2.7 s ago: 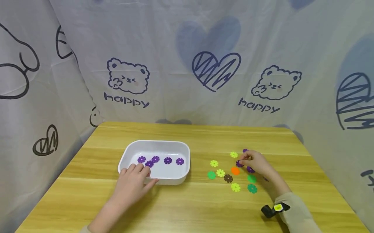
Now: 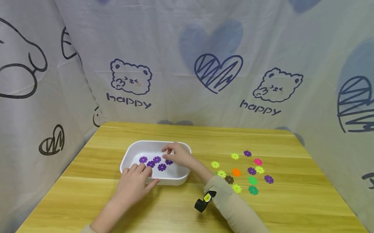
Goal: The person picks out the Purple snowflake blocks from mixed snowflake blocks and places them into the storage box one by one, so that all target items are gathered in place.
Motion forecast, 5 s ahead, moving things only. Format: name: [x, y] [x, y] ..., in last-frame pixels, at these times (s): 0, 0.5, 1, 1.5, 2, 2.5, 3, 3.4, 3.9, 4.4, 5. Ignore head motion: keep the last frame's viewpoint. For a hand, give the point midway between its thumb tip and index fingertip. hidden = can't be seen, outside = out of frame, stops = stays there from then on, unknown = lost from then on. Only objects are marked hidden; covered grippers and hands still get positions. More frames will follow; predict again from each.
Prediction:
purple snowflake block: [269, 179] [269, 179] [269, 179] [269, 179] [269, 179] [269, 179] [269, 178] [272, 178] [271, 178] [263, 170] [237, 162]
right hand: [163, 152] [179, 150] [202, 153] [230, 155] [254, 162] [264, 170] [263, 175] [265, 175] [266, 174] [259, 167] [235, 158]

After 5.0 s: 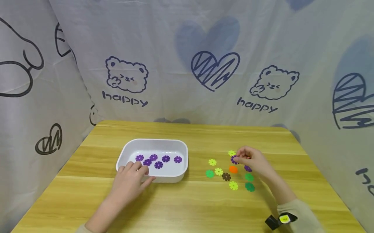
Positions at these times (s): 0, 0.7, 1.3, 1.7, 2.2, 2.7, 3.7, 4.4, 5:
purple snowflake block: [234, 160] [199, 155] [180, 152] [171, 153] [166, 160] stops
right hand: [232, 156] [198, 151] [178, 146] [169, 148] [166, 148] [180, 147] [236, 152] [249, 154] [246, 163]

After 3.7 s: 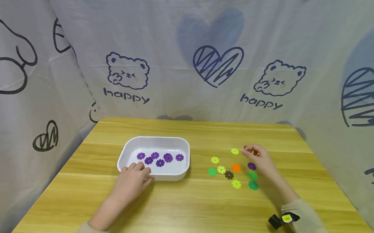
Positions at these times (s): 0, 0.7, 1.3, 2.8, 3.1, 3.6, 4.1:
purple snowflake block: [252, 166] [252, 166] [252, 166] [248, 161] [240, 154] [217, 146] [188, 147]
right hand: [239, 150] [253, 152] [249, 161] [247, 158] [239, 152] [218, 144] [190, 145]

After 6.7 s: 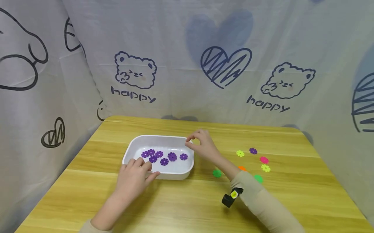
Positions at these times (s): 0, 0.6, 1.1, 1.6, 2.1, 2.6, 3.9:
purple snowflake block: [253, 151] [253, 151] [253, 151] [253, 151] [253, 150] [255, 151] [242, 145]
right hand: [185, 142] [218, 141] [241, 139] [250, 145] [250, 148] [250, 149] [241, 144]

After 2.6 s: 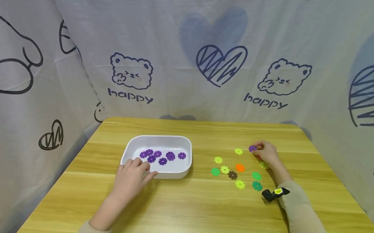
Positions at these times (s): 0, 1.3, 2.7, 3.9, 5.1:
purple snowflake block: [253, 149] [240, 143] [187, 148] [182, 163] [182, 163]
right hand: [248, 147] [239, 142] [188, 144] [181, 150] [226, 143]

